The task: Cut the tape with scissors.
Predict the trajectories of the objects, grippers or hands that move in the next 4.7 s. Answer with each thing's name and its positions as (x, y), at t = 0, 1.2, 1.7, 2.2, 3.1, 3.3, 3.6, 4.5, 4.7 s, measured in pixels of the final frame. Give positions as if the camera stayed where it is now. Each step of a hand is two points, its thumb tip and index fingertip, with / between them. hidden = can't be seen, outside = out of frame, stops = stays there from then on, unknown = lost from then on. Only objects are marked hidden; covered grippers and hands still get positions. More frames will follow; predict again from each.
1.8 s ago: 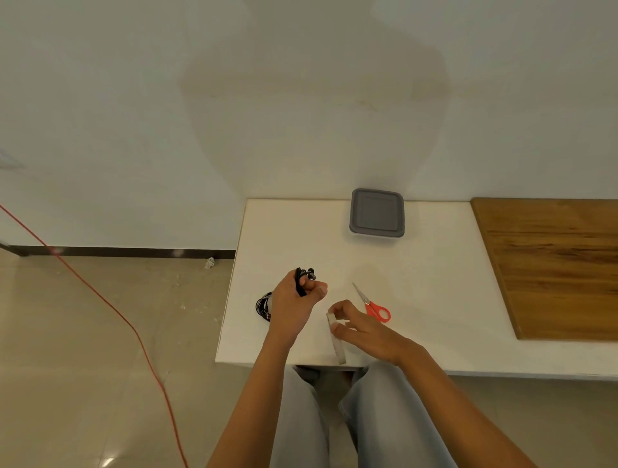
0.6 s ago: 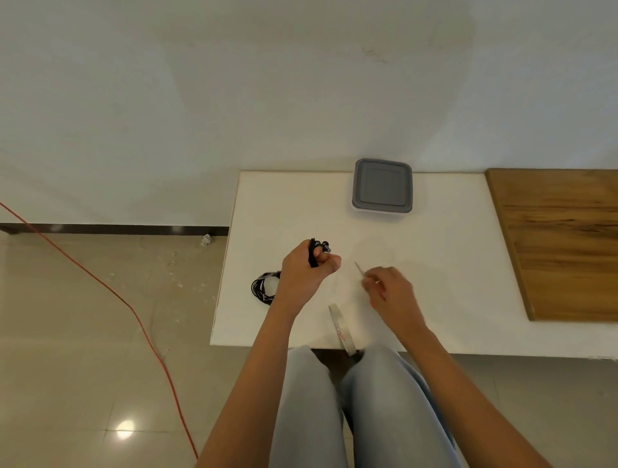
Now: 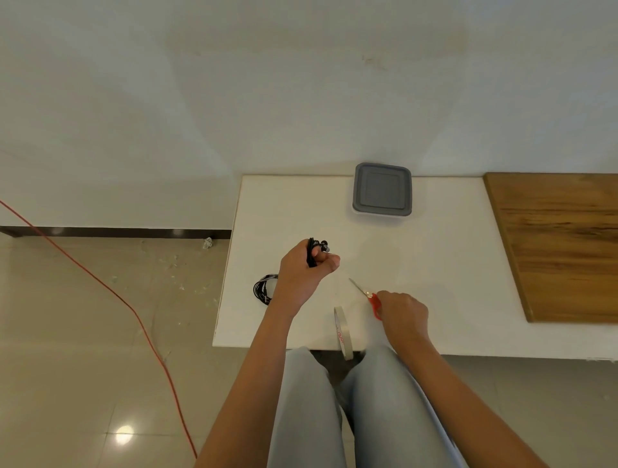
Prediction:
small coiled black earphones: (316, 250) (315, 250) (316, 250) (317, 250) (317, 245) (320, 243) (321, 241) (315, 236) (309, 231)
roll of clear tape: (343, 333) (343, 333) (343, 333) (325, 332) (308, 304) stops
red-handled scissors: (370, 296) (370, 290) (366, 303) (350, 308) (340, 288) (340, 286) (339, 288) (350, 290) (370, 285)
left hand: (336, 261)/(320, 259) (335, 260)/(319, 260) (336, 260)/(318, 261) (335, 258)/(318, 259) (336, 255)/(317, 254) (340, 257)/(321, 253) (340, 255)/(322, 251) (334, 247)/(317, 246) (331, 238)/(310, 239)
right hand: (381, 301)/(380, 305) (372, 305)/(368, 291) (374, 323)/(357, 301) (364, 317)/(341, 306) (348, 303)/(333, 282) (348, 301)/(333, 280) (348, 298)/(332, 282) (362, 302)/(353, 280) (373, 295)/(378, 284)

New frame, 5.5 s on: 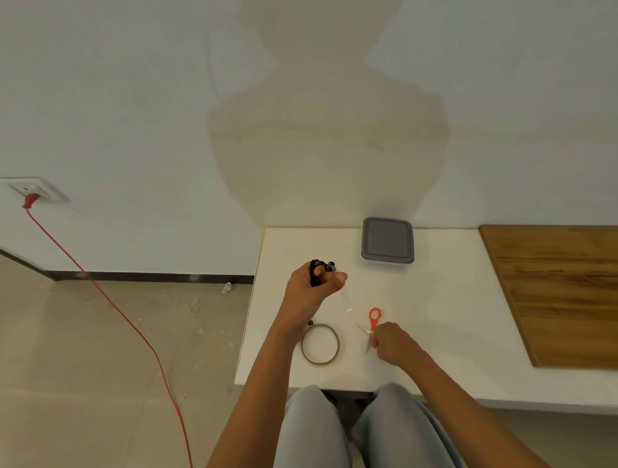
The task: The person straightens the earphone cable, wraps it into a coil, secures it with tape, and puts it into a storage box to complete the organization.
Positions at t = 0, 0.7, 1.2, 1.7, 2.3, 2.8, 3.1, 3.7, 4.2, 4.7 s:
small coiled black earphones: (320, 270) (318, 281) (326, 295) (327, 302) (341, 320) (348, 316) (347, 312) (341, 303) stops
red-handled scissors: (372, 330) (378, 350) stops
left hand: (343, 278)/(323, 279) (326, 268)/(338, 281) (318, 277)/(340, 285) (323, 279)/(341, 291) (336, 293)/(354, 300) (330, 292)/(358, 305) (336, 299)/(355, 299) (333, 292)/(352, 288) (339, 295)/(354, 287) (340, 296)/(354, 292)
right hand: (368, 332)/(370, 334) (347, 294)/(351, 286) (353, 303)/(355, 293) (373, 276)/(368, 271) (347, 298)/(336, 293) (355, 304)/(344, 302) (357, 299)/(340, 297) (355, 293)/(361, 284) (349, 294)/(357, 292) (348, 290)/(343, 300)

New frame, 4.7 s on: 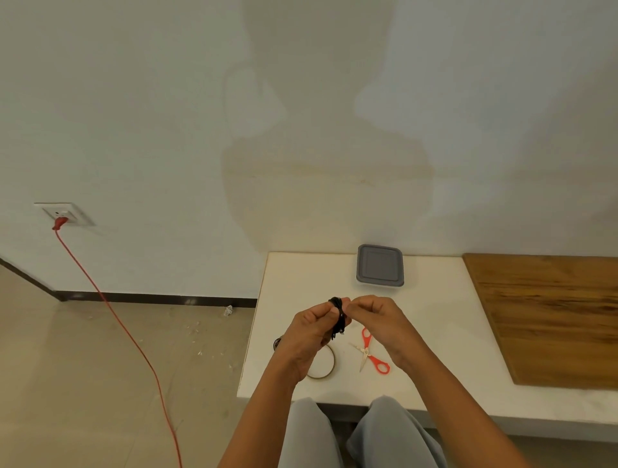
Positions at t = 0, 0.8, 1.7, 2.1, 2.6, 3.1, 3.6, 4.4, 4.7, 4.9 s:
small coiled black earphones: (337, 316) (345, 332) (346, 321) (349, 320) (357, 307) (357, 311) (355, 337) (349, 341) (355, 350) (353, 348)
left hand: (337, 308)/(348, 306) (327, 316)/(351, 325) (343, 312)/(356, 319) (342, 311)/(354, 316) (344, 309)/(349, 319) (346, 311)/(351, 332) (335, 322)/(350, 334) (360, 350)/(348, 328) (356, 338)/(351, 330) (352, 332)/(350, 331)
right hand: (343, 303)/(339, 311) (339, 305)/(336, 326) (352, 302)/(342, 313) (354, 312)/(351, 316) (359, 308)/(357, 318) (354, 316)/(350, 316) (347, 340)/(353, 350) (357, 324)/(347, 341) (359, 323)/(353, 343) (358, 323)/(352, 345)

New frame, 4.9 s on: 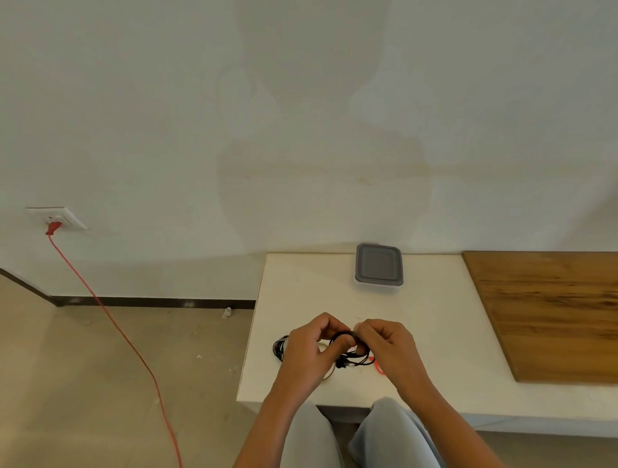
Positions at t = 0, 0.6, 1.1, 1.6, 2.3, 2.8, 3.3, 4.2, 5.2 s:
small coiled black earphones: (352, 350) (350, 345) (348, 342) (355, 340) (345, 338) (349, 339) (343, 340) (332, 364) (327, 361)
left hand: (351, 334)/(349, 333) (348, 328)/(352, 326) (340, 316)/(348, 313) (343, 315)/(346, 319) (340, 311)/(345, 317) (347, 320)/(353, 316) (337, 319)/(343, 319) (327, 338)/(332, 343) (318, 333)/(322, 337)
right hand: (357, 325)/(352, 347) (356, 311)/(350, 314) (349, 319)/(342, 329) (356, 314)/(363, 303) (353, 332)/(351, 319) (358, 303)/(354, 322) (341, 323)/(335, 339) (332, 344)/(329, 342) (330, 340)/(328, 338)

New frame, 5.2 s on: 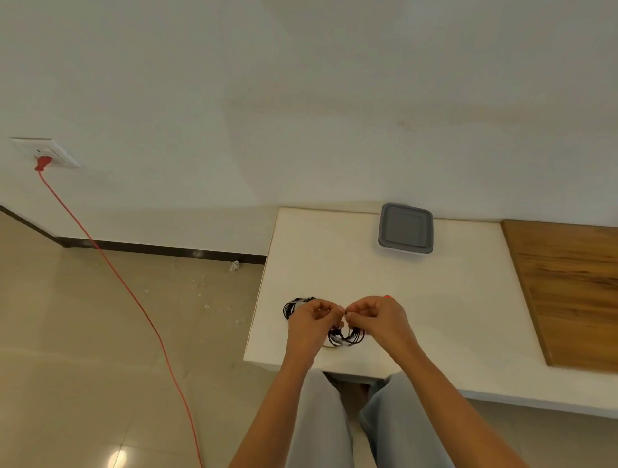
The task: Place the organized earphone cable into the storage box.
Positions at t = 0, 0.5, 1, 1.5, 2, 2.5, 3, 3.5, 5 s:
small coiled black earphones: (345, 333) (332, 277) (331, 275) (331, 275) (331, 275) (331, 275) (331, 275) (332, 267) (391, 262)
thick coiled black cable: (295, 308) (295, 308) (295, 308) (295, 308) (295, 308) (295, 308) (295, 308) (295, 308) (318, 298)
grey square lid: (406, 228) (406, 228) (406, 228) (406, 227) (389, 267) (423, 251) (438, 268) stops
clear plastic storage box: (405, 253) (405, 253) (405, 253) (406, 249) (390, 286) (371, 278) (375, 272) (370, 270) (385, 266)
left hand: (336, 301)/(340, 305) (307, 280)/(309, 273) (320, 298)/(321, 293) (351, 302)/(354, 299) (351, 295)/(352, 286) (349, 296)/(347, 287) (331, 279)/(330, 272) (331, 277)/(335, 276) (314, 287)/(311, 287)
right hand: (349, 309)/(347, 308) (341, 270)/(341, 267) (360, 274)/(359, 273) (381, 244)/(388, 225) (366, 302)/(371, 285) (452, 260)/(448, 253) (463, 286)/(470, 285) (370, 263)/(371, 252) (325, 290)/(320, 281)

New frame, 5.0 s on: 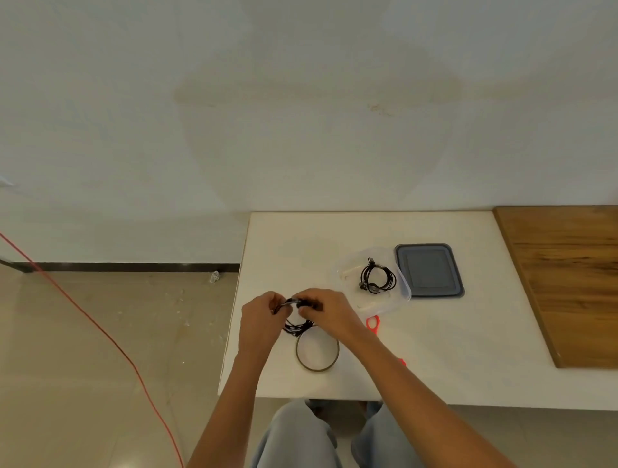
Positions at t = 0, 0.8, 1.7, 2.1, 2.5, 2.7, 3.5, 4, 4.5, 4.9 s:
thick coiled black cable: (297, 317) (350, 286) (353, 279) hidden hidden hidden hidden hidden hidden hidden
grey square lid: (430, 270) (430, 270) (401, 248) (371, 267) (367, 270) (367, 272) (367, 270) (369, 271) stops
left hand: (292, 304)/(289, 304) (340, 280)/(329, 273) (335, 284)/(331, 277) (328, 275)/(336, 273) (338, 275)/(334, 272) (340, 273)/(338, 271) (337, 269)/(338, 276) (340, 266)/(336, 264) stops
right hand: (304, 307)/(298, 296) (360, 277)/(367, 290) (409, 259)/(412, 236) (339, 303)/(344, 277) (358, 271)/(359, 258) (398, 267)/(399, 260) (400, 267)/(395, 271) (402, 270)/(401, 264) (406, 255)/(401, 274) (399, 241)/(392, 263)

